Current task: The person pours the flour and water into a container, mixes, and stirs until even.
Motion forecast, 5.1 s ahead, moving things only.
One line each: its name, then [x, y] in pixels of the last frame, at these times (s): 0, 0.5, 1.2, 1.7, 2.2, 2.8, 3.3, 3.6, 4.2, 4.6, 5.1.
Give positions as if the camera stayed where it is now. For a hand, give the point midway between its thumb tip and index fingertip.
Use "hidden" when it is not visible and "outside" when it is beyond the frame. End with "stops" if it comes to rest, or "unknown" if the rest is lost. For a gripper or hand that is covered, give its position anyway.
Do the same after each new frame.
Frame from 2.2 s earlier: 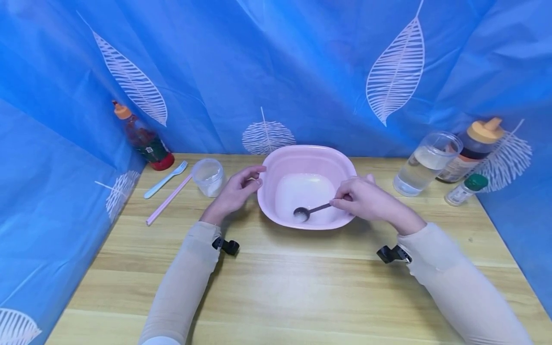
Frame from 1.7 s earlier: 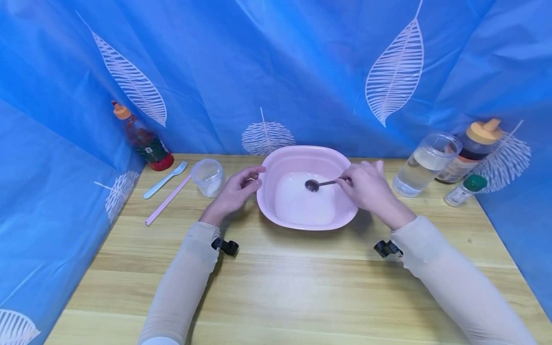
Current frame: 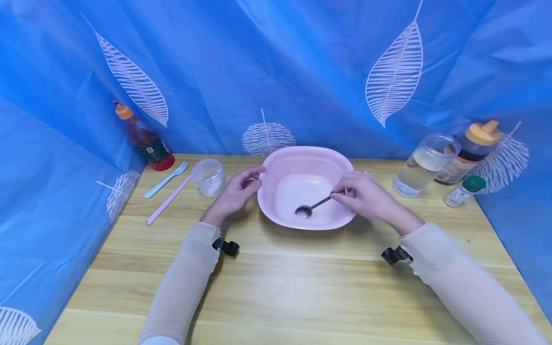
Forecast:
dark metal spoon: [317, 204] [321, 182] [308, 203] [333, 182] [304, 204] [337, 185] [306, 200] [322, 181] [310, 203] [335, 181] [307, 196]
right hand: [334, 197] [336, 180] [324, 198] [345, 184] [320, 201] [351, 186] [324, 198] [336, 183] [329, 200] [348, 182] [323, 198]

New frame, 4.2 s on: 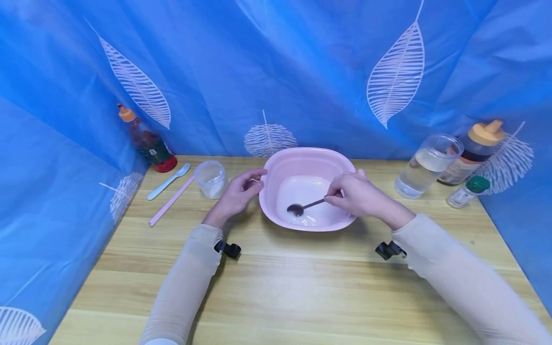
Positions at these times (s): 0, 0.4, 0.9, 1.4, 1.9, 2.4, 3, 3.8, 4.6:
dark metal spoon: [311, 204] [336, 182] [308, 197] [337, 194] [306, 201] [308, 202] [344, 189] [329, 188] [320, 187]
right hand: [330, 201] [350, 183] [325, 199] [353, 196] [324, 202] [327, 202] [357, 192] [344, 192] [336, 191]

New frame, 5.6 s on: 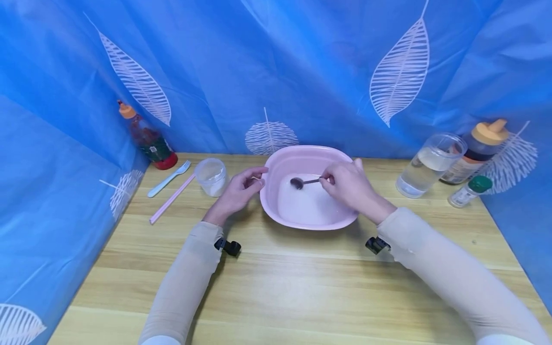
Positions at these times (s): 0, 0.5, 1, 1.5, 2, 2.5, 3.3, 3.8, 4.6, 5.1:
dark metal spoon: [310, 181] [339, 191] [304, 196] [339, 183] [304, 197] [335, 186] [334, 186] [305, 202] [336, 206] [323, 183]
right hand: [323, 181] [349, 185] [318, 191] [350, 182] [319, 195] [345, 186] [347, 186] [321, 199] [350, 203] [338, 185]

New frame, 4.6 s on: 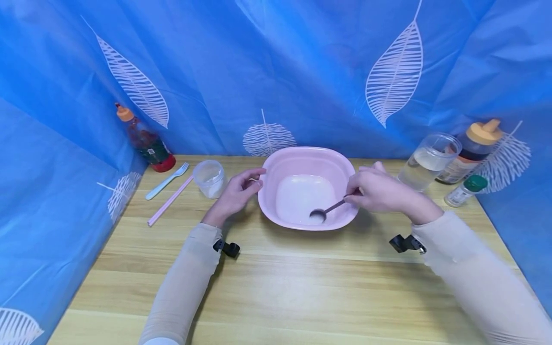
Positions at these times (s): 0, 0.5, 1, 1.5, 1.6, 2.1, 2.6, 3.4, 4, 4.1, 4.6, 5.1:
dark metal spoon: [333, 206] [320, 184] [323, 208] [313, 182] [325, 181] [314, 207] [333, 182] [316, 184] [317, 208] [306, 200] [333, 177] [311, 204]
right hand: [347, 203] [335, 185] [340, 204] [329, 184] [339, 183] [333, 204] [346, 186] [331, 187] [335, 205] [324, 200] [343, 175] [326, 197]

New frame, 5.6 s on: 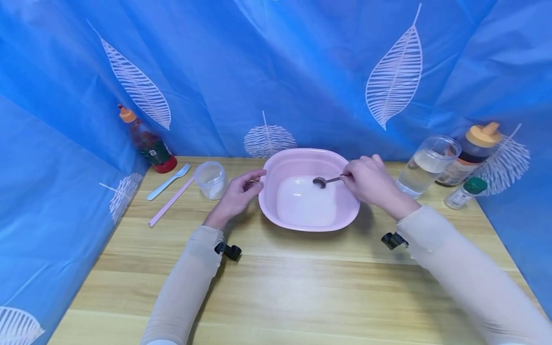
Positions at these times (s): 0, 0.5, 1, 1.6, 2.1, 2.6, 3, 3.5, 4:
dark metal spoon: [332, 180] [312, 202] [333, 180] [308, 198] [329, 187] [319, 210] [329, 184] [315, 210] [314, 201]
right hand: [344, 179] [328, 197] [344, 179] [324, 194] [342, 188] [335, 207] [342, 186] [332, 206] [332, 201]

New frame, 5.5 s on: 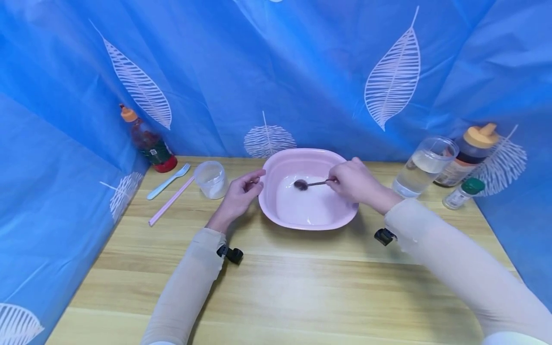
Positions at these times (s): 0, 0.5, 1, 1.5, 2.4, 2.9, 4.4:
dark metal spoon: [316, 183] [323, 211] [322, 182] [322, 212] [323, 209] [320, 183] [317, 180]
right hand: [330, 186] [340, 204] [338, 186] [341, 207] [342, 204] [336, 186] [325, 181]

